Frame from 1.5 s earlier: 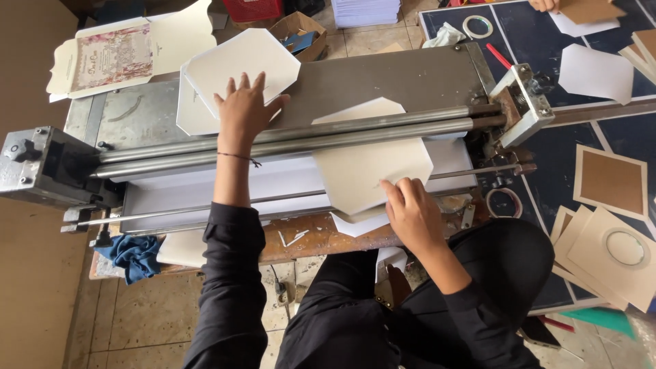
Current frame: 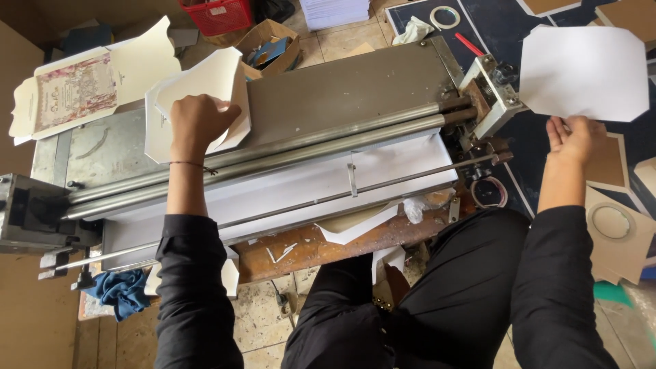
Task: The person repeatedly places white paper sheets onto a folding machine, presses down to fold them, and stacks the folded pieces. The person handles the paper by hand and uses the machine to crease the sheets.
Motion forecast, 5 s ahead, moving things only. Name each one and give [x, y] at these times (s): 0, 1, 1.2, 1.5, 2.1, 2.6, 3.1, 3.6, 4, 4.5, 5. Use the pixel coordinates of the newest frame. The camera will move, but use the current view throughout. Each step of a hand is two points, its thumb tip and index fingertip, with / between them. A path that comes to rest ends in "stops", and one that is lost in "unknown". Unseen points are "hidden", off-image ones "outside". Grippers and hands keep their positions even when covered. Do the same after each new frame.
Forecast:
white octagonal paper sheet: [584, 72] [533, 102] stops
white octagonal paper sheet: [203, 84] [205, 82] [209, 81] [216, 86] [322, 107] [332, 111] [322, 113] [319, 113] stops
left hand: [230, 110]/[228, 107] [198, 118]/[207, 125] [213, 108]/[205, 117] [241, 113]/[228, 109] [323, 156]/[351, 126] [348, 146]/[358, 120] [365, 157]/[347, 117] [363, 155]/[344, 116] stops
right hand: [572, 120]/[585, 115] [518, 151]/[539, 137] [520, 153]/[538, 138] [529, 153]/[538, 141] [527, 155]/[534, 144] [522, 155]/[528, 144] [521, 156]/[529, 146] [520, 156]/[526, 146] [519, 155]/[525, 146] stops

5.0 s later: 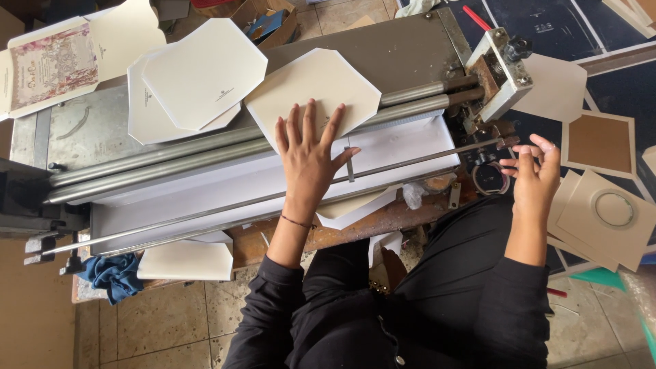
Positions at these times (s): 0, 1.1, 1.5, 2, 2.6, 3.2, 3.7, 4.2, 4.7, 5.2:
white octagonal paper sheet: [313, 98] [317, 98] [318, 98] [319, 99] [321, 80] [327, 78] [348, 132] [357, 171] [575, 68] [552, 66]
left hand: [362, 146]/[341, 104] [367, 150]/[346, 106] [368, 152]/[349, 107] [369, 153]/[351, 109] [356, 123]/[329, 106] [344, 111]/[323, 81] [288, 107]/[264, 88] [243, 113]/[219, 91] [238, 109]/[214, 92] [208, 113]/[214, 92]
right hand: [528, 148]/[533, 137] [526, 149]/[531, 136] [525, 149]/[528, 138] [526, 148]/[528, 138] [524, 148]/[527, 137] [510, 154]/[515, 139] [367, 179]/[363, 168] [408, 202]/[399, 204] [619, 144]/[627, 142] unknown

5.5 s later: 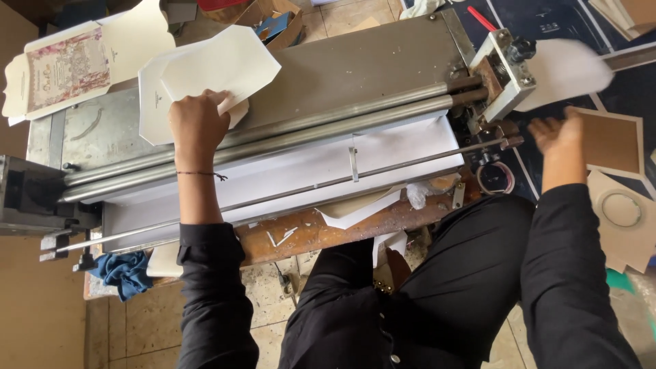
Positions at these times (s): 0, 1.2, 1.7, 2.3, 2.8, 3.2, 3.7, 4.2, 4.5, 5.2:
white octagonal paper sheet: [221, 69] [212, 68] [336, 93] [368, 98] [368, 100] [367, 102] [375, 99] [361, 88] [316, 63] [344, 111]
left hand: [215, 114]/[227, 95] [210, 112]/[219, 101] [304, 131]/[326, 114] [342, 145]/[370, 115] [341, 144]/[369, 116] [345, 140]/[369, 116] [341, 139]/[373, 110] [328, 123]/[347, 102] [335, 95]/[317, 80] [290, 105]/[271, 79]
right hand: [571, 106]/[567, 109] [588, 88]/[557, 99] [609, 92]/[605, 86] [579, 146]/[579, 137] [580, 150]/[580, 139] [610, 178]/[615, 165] [568, 166]/[577, 154] [574, 169]/[583, 157] [565, 166]/[577, 153] [415, 179]/[418, 162]

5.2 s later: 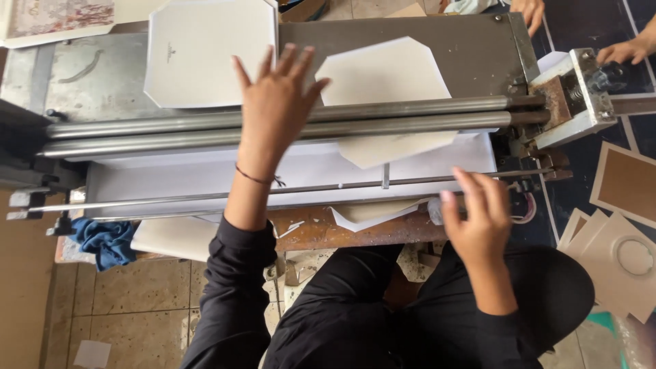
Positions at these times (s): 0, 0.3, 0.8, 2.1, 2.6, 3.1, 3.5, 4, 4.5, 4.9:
white octagonal paper sheet: [387, 100] [395, 149] [416, 194] outside [616, 54] stops
white octagonal paper sheet: [210, 51] [210, 51] [207, 54] [212, 48] [206, 49] [303, 32] [375, 62] [371, 137] [365, 215] [536, 240]
left hand: [329, 81]/[311, 47] [276, 71]/[234, 78] [269, 69]/[223, 80] [227, 73]/[212, 84] [224, 74]/[212, 83] [335, 66]/[314, 60] [377, 89]/[370, 65] [299, 63]/[276, 38] [262, 68]/[232, 39] [320, 214]/[342, 140]
right hand: [450, 188]/[457, 171] [420, 192]/[411, 192] [501, 238]/[491, 242] outside [632, 123]/[654, 116] [589, 160]/[619, 146] [549, 177]/[567, 163] [424, 172]/[419, 161] [453, 209]/[440, 211] [574, 217]/[583, 211]

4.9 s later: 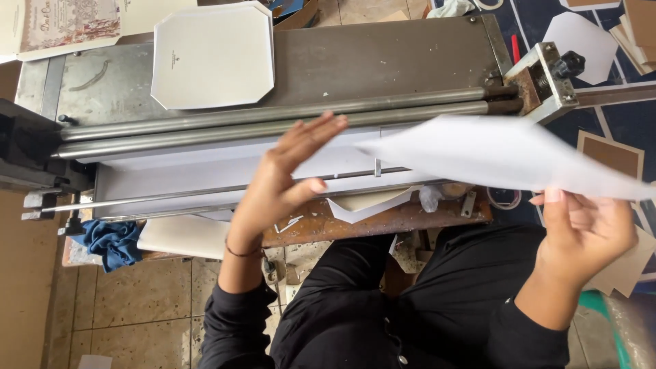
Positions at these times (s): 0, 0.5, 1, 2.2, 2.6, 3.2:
white octagonal paper sheet: [502, 156] [479, 200] [446, 100] hidden hidden [524, 23]
left hand: [326, 185]/[342, 124] [383, 196]/[392, 165] [346, 165]/[332, 147] [409, 200]/[413, 194] [404, 199]/[410, 198] [379, 179]/[387, 176]
right hand: [554, 186]/[562, 181] [553, 207]/[563, 200] [522, 202]/[522, 186] unknown

